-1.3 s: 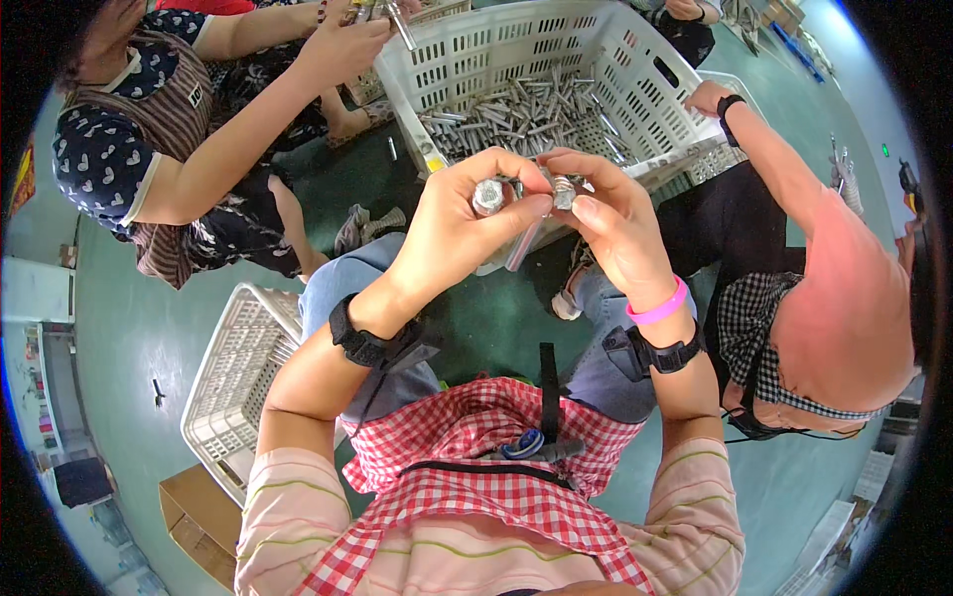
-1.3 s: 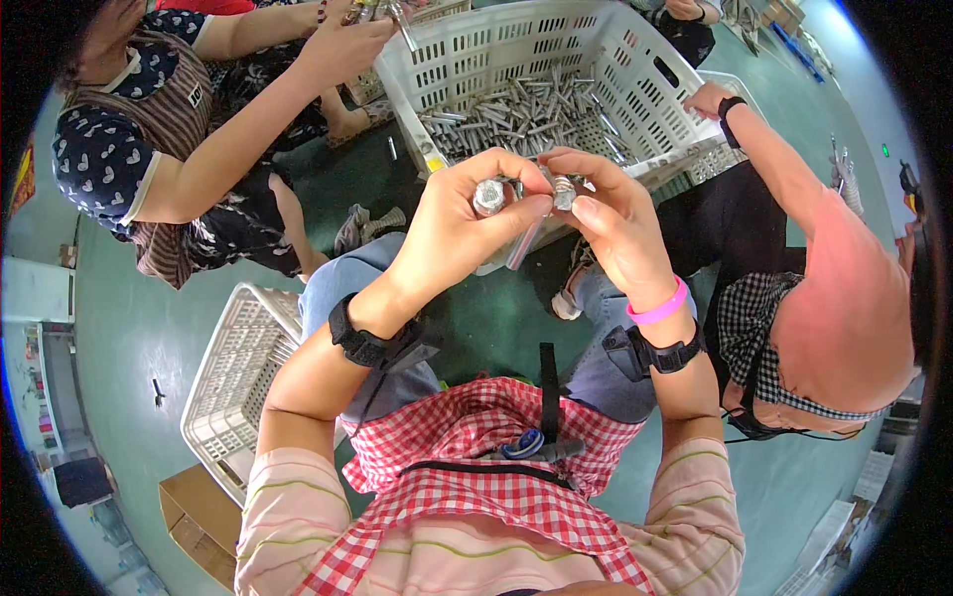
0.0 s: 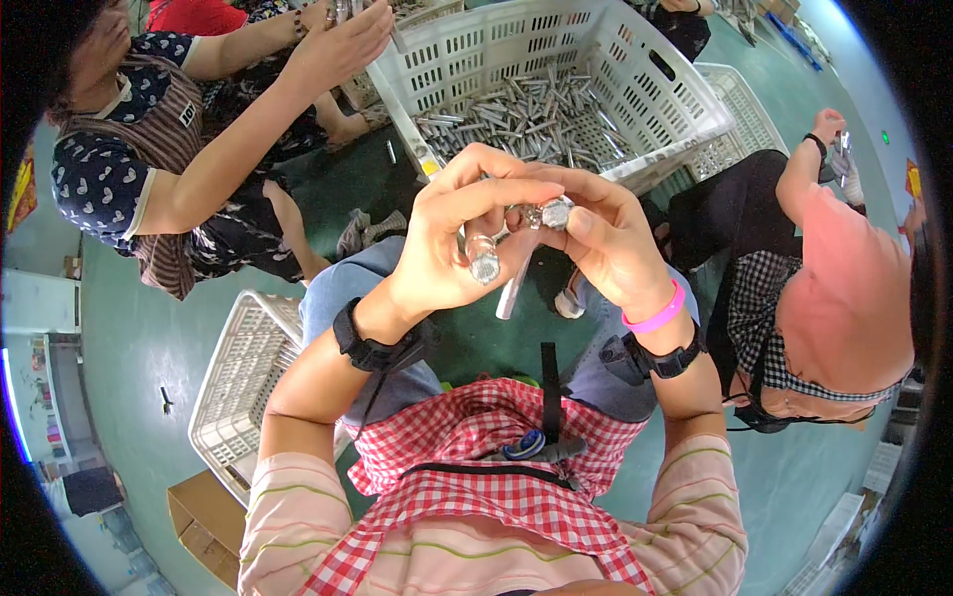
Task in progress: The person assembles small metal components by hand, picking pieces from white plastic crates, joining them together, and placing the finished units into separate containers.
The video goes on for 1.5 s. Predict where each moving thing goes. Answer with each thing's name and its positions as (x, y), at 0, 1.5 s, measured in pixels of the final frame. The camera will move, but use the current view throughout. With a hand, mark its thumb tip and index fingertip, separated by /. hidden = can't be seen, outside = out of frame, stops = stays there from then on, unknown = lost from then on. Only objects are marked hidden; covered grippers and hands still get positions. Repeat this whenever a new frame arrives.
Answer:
jointed silver metal rod: (484, 259) (445, 191)
jointed silver metal rod: (551, 216) (528, 246)
left hand: (538, 235)/(552, 186) (532, 191)/(542, 158)
right hand: (571, 207)/(536, 165) (569, 179)/(532, 181)

